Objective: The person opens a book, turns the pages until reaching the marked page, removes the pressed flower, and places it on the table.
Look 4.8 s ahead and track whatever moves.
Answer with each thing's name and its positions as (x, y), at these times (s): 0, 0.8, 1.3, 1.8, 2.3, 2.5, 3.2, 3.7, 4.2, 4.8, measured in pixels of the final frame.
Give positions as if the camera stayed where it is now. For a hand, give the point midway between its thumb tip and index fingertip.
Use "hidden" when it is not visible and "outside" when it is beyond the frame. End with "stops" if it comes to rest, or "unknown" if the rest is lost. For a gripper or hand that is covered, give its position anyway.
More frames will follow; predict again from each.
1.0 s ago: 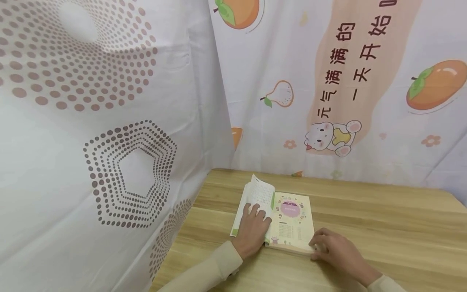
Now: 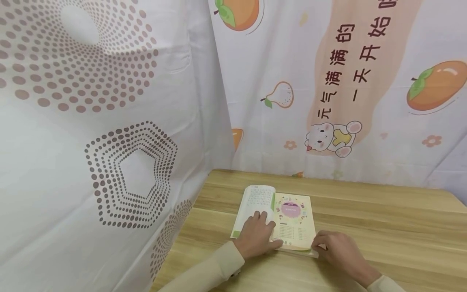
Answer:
left hand: (274, 239) (273, 229) (267, 216) (267, 233) (276, 241) (277, 244) (277, 244) (276, 241) (269, 216) (266, 229)
right hand: (314, 253) (312, 235) (312, 252) (313, 255) (313, 254) (313, 254) (313, 250) (309, 242) (308, 251) (313, 255)

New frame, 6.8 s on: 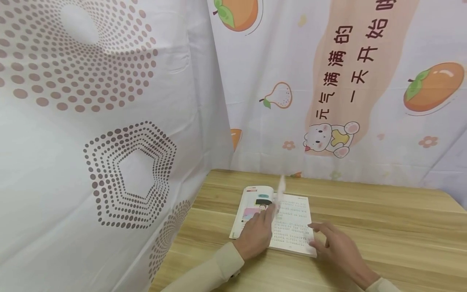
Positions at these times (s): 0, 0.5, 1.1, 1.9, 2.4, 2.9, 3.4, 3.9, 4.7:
left hand: (270, 219) (267, 226) (267, 230) (277, 243) (275, 239) (269, 217) (266, 226) (269, 233) (273, 239)
right hand: (310, 238) (310, 254) (313, 253) (311, 249) (311, 238) (309, 249) (309, 253) (313, 254) (315, 253)

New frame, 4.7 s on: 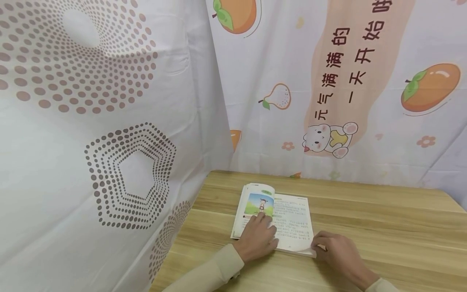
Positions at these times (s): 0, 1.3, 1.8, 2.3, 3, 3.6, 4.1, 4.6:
left hand: (272, 240) (272, 219) (272, 221) (267, 231) (266, 231) (269, 233) (273, 238) (276, 240)
right hand: (314, 253) (310, 244) (310, 256) (311, 257) (311, 257) (314, 257) (314, 251) (307, 244)

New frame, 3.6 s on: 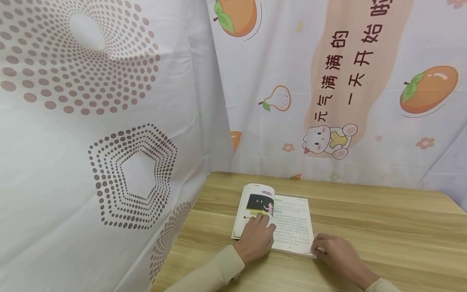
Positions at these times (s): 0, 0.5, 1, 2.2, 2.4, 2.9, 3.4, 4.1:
left hand: (270, 234) (273, 238) (277, 241) (265, 223) (265, 223) (268, 233) (270, 235) (278, 242)
right hand: (314, 257) (314, 252) (307, 245) (311, 257) (312, 257) (314, 259) (313, 255) (312, 247)

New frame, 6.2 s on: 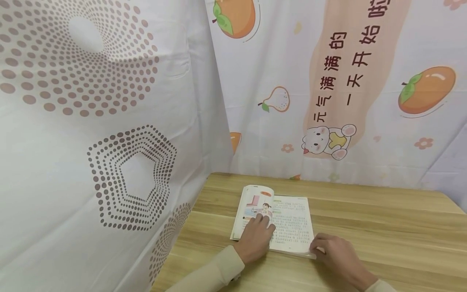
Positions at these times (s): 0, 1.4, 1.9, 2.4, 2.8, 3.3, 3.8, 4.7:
left hand: (268, 234) (271, 219) (269, 235) (268, 235) (269, 237) (270, 236) (274, 236) (275, 231)
right hand: (312, 256) (309, 249) (309, 256) (313, 258) (312, 256) (313, 256) (312, 253) (309, 240)

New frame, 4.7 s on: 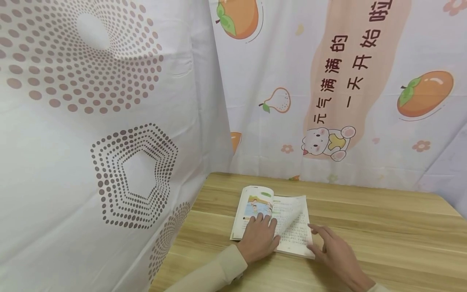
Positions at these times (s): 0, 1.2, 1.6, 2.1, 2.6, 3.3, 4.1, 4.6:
left hand: (275, 231) (267, 236) (267, 237) (270, 236) (274, 238) (277, 238) (268, 222) (266, 233)
right hand: (309, 240) (310, 255) (308, 254) (310, 254) (309, 253) (309, 239) (308, 255) (311, 256)

